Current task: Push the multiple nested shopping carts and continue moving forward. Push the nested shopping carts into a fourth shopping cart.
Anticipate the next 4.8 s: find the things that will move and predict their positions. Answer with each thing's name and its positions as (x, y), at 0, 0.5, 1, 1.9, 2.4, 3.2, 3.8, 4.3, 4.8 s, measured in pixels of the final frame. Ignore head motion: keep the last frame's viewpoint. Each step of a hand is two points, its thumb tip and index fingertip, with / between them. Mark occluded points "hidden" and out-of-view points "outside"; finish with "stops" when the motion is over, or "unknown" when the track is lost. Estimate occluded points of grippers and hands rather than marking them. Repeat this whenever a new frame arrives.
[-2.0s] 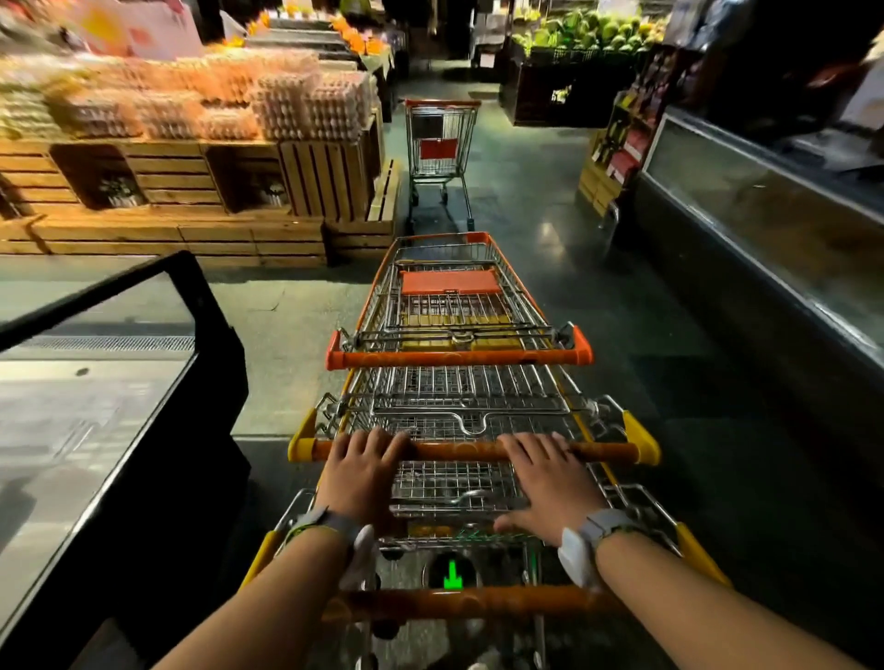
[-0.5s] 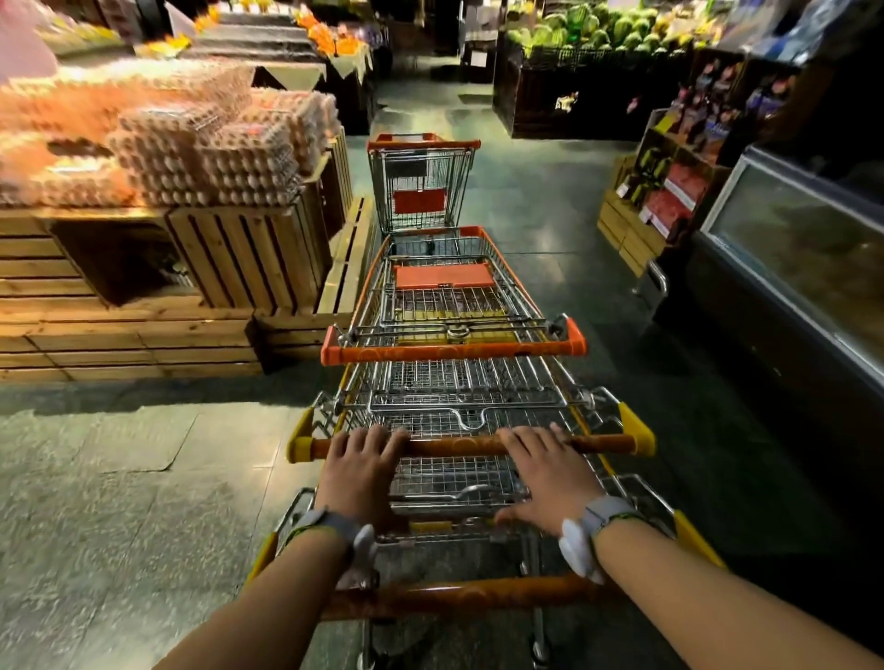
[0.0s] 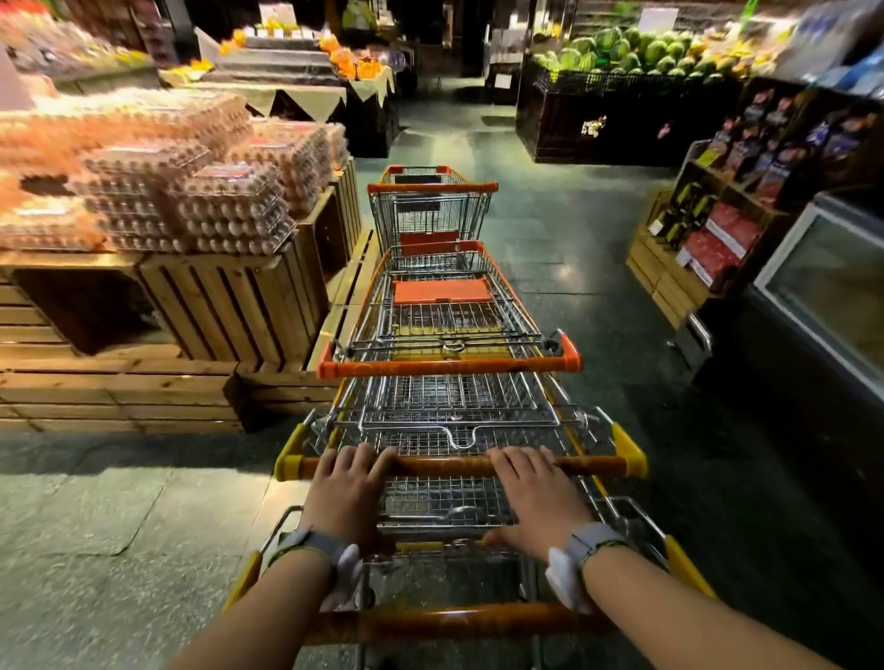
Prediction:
row of nested shopping carts: (447, 410) (444, 311) (445, 258) (450, 243) (452, 377) stops
orange-handled shopping cart: (430, 214) (430, 214) (430, 214) (430, 214) (430, 214) (428, 166) (430, 159) (431, 151) (435, 147)
left hand: (385, 573)/(382, 470) (392, 450)/(395, 384) (425, 284)/(414, 303) (415, 239)/(405, 252) (417, 208)/(412, 218) (410, 164)/(401, 159) (411, 162)/(402, 166) (419, 168)/(412, 172) (421, 164)/(408, 178)
right hand: (474, 529)/(488, 437) (483, 422)/(482, 350) (480, 322)/(467, 315) (484, 241)/(496, 253) (469, 218)/(483, 227) (443, 159)/(452, 157) (446, 159)/(451, 162) (454, 165)/(458, 167) (451, 171)/(455, 175)

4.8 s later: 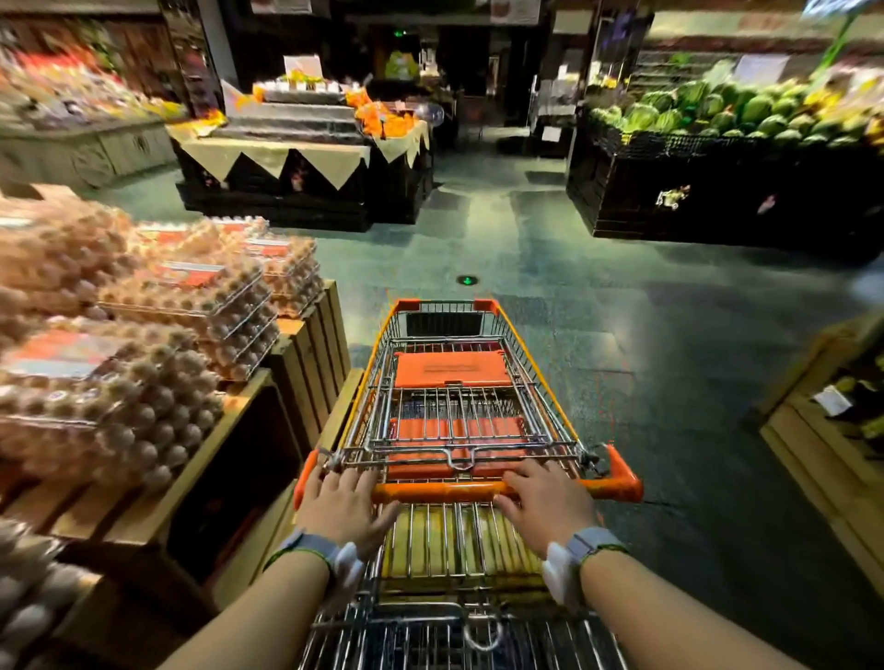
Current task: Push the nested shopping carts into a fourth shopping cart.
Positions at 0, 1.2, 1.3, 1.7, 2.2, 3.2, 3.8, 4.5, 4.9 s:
row of nested shopping carts: (463, 587) (457, 487) (456, 471) (458, 404) (479, 330) (485, 250) (487, 214) (486, 189) (482, 179)
orange-handled shopping cart: (456, 407) (453, 362) (455, 355) (460, 323) (475, 283) (487, 231) (487, 205) (483, 184) (480, 175)
left hand: (405, 498)/(377, 482) (374, 408)/(380, 410) (374, 395)/(383, 396) (405, 341)/(399, 348) (435, 282)/(428, 292) (455, 224)/(452, 222) (463, 196)/(458, 196) (462, 172)/(462, 176) (464, 161)/(460, 167)
right hand: (495, 495)/(504, 486) (496, 394)/(506, 414) (501, 393)/(503, 399) (491, 343)/(502, 356) (512, 301)/(511, 294) (514, 229)/(512, 230) (504, 195)/(505, 195) (503, 175)/(501, 176) (495, 165)/(495, 169)

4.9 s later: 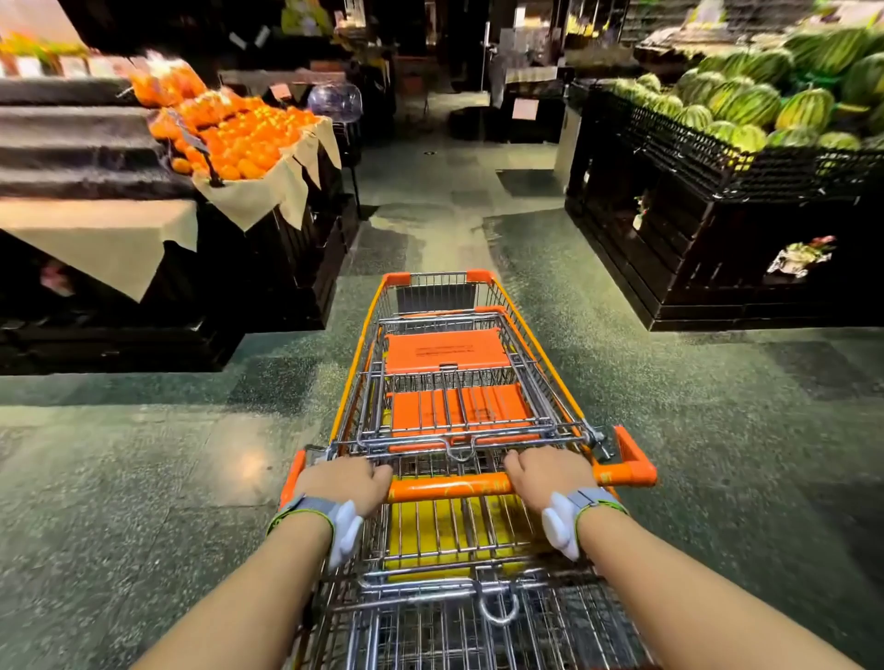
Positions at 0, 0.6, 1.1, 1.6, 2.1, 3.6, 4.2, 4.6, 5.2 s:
row of nested shopping carts: (474, 597) (454, 347) (446, 263) (430, 207) (433, 172) (428, 117) (428, 103) (426, 97) (427, 87)
orange-handled shopping cart: (450, 387) (443, 246) (435, 193) (428, 157) (431, 132) (425, 92) (424, 82) (423, 77) (424, 70)
left hand: (379, 475)/(366, 486) (397, 289)/(383, 306) (398, 227)/(393, 238) (400, 181)/(394, 197) (406, 156)/(404, 160) (406, 108)/(406, 112) (413, 93)/(410, 98) (413, 86)/(409, 91) (413, 81)/(412, 82)
right hand: (523, 464)/(521, 465) (481, 284)/(483, 294) (466, 218)/(466, 225) (449, 179)/(453, 187) (447, 147)/(451, 157) (437, 102)/(439, 106) (435, 91)/(438, 97) (436, 88)/(436, 91) (432, 77)/(435, 82)

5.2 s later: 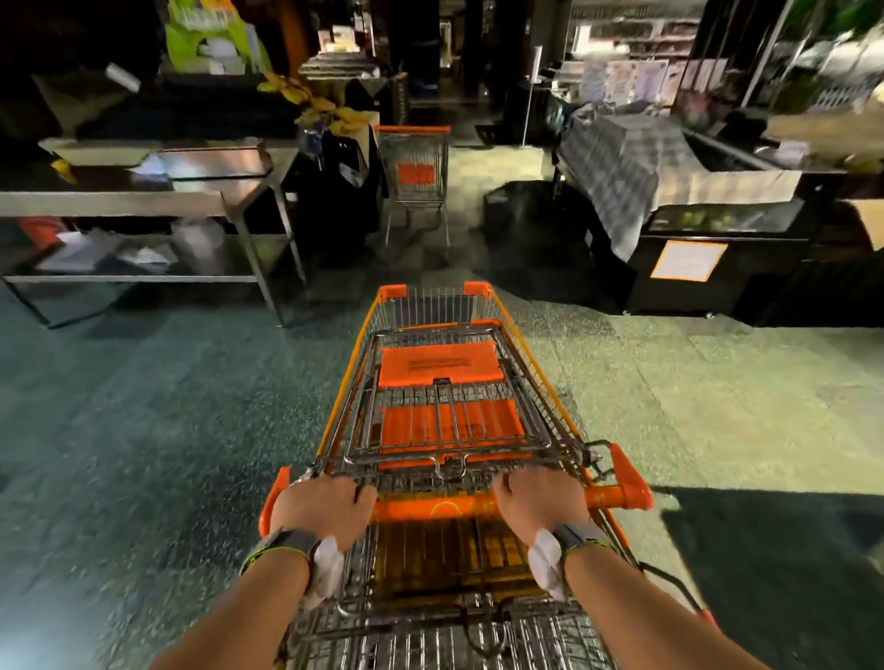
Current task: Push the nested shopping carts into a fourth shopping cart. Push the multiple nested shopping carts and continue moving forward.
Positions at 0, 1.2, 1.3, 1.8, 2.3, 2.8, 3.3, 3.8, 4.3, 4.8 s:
row of nested shopping carts: (460, 601) (434, 254) (432, 245) (424, 206) (412, 182) (405, 171) (402, 169) (400, 176) (469, 274) (469, 274)
orange-handled shopping cart: (443, 395) (428, 197) (427, 191) (419, 164) (410, 148) (404, 141) (401, 139) (393, 145) (402, 158) (407, 150)
left hand: (366, 485)/(351, 510) (397, 221)/(389, 237) (397, 213)/(389, 228) (394, 182)/(388, 194) (388, 164)/(382, 172) (384, 153)/(378, 161) (383, 149)/(377, 158) (383, 152)/(375, 159) (381, 145)/(382, 146) (393, 132)/(392, 133)
right hand: (497, 470)/(522, 514) (450, 216)/(462, 235) (447, 207)/(458, 224) (436, 177)/(444, 190) (425, 161)/(431, 173) (420, 155)/(423, 159) (417, 153)/(421, 160) (418, 158)/(424, 165) (419, 161)/(423, 164) (392, 143)/(395, 146)

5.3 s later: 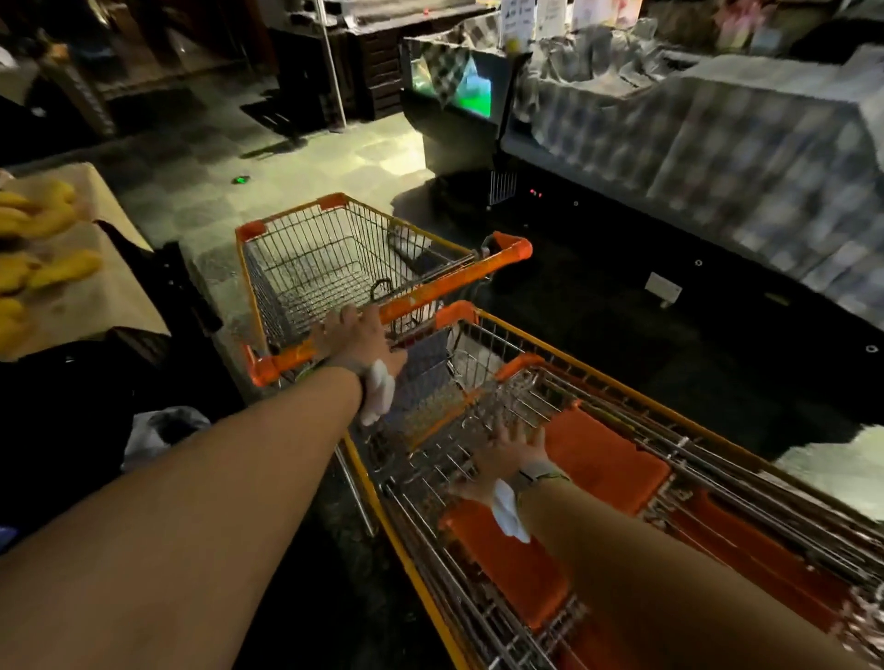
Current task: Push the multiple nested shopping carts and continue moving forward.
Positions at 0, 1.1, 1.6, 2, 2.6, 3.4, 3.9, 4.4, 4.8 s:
orange-handled shopping cart: (580, 504) (580, 502) (609, 537) (640, 557) (691, 590) (738, 627) (738, 627) outside outside
orange-handled shopping cart: (356, 297) (377, 333) (381, 346) (392, 358) (465, 403) (522, 451) (572, 489) (589, 498) (589, 498)
left hand: (403, 351)/(368, 311) (456, 368)/(427, 390) (487, 392)/(457, 417) (522, 420)/(492, 449) (696, 532)/(651, 543) outside/(770, 638) outside outside outside
right hand: (446, 486)/(469, 425) (446, 479)/(473, 424) (536, 548)/(538, 466) unknown

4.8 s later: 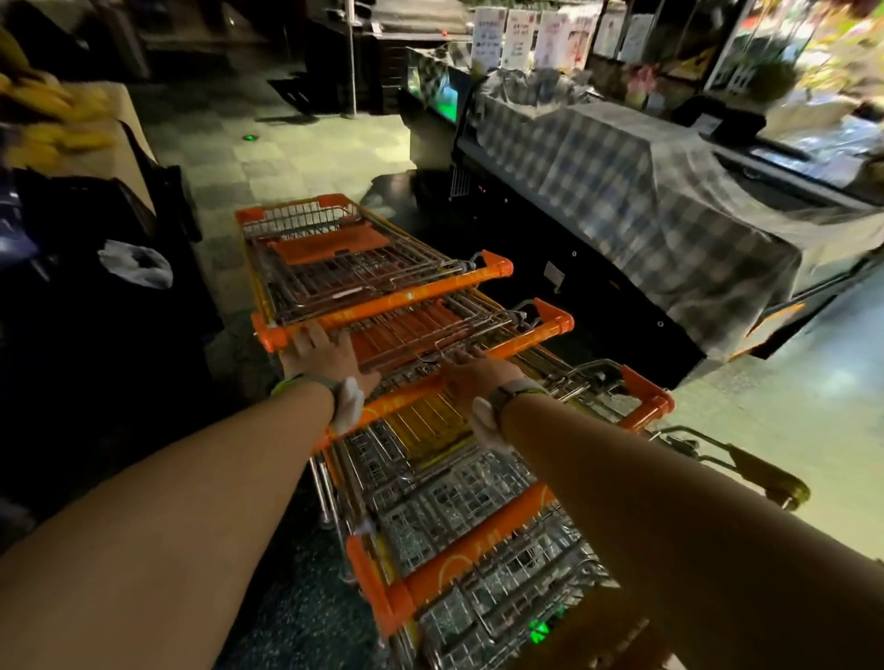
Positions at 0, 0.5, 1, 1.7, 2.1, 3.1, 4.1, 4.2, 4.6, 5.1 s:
row of nested shopping carts: (483, 511) (483, 511) (483, 511) (483, 511) (483, 511) (398, 351) (351, 236) (344, 227) (328, 197) (314, 164)
orange-handled shopping cart: (387, 338) (399, 330) (411, 328) (410, 312) (396, 318) (359, 261) (320, 170) (315, 163) (303, 137) (290, 111)
orange-handled shopping cart: (345, 265) (345, 265) (345, 265) (345, 265) (346, 252) (322, 214) (296, 148) (294, 142) (287, 123) (274, 101)
left hand: (379, 376)/(339, 333) (401, 382)/(387, 409) (395, 377)/(378, 380) (389, 378)/(379, 381) (347, 305)/(310, 295) (314, 241)/(279, 241) (291, 151)/(268, 157) (287, 144)/(266, 149) (277, 120)/(259, 124) (267, 96)/(251, 102)
right hand: (454, 388)/(442, 353) (479, 402)/(444, 358) (481, 400)/(439, 357) (439, 352)/(454, 362) (408, 285)/(412, 273) (367, 219)/(384, 235) (327, 141)/(341, 155) (323, 134)/(336, 147) (311, 113)/(322, 124) (297, 90)/(306, 101)

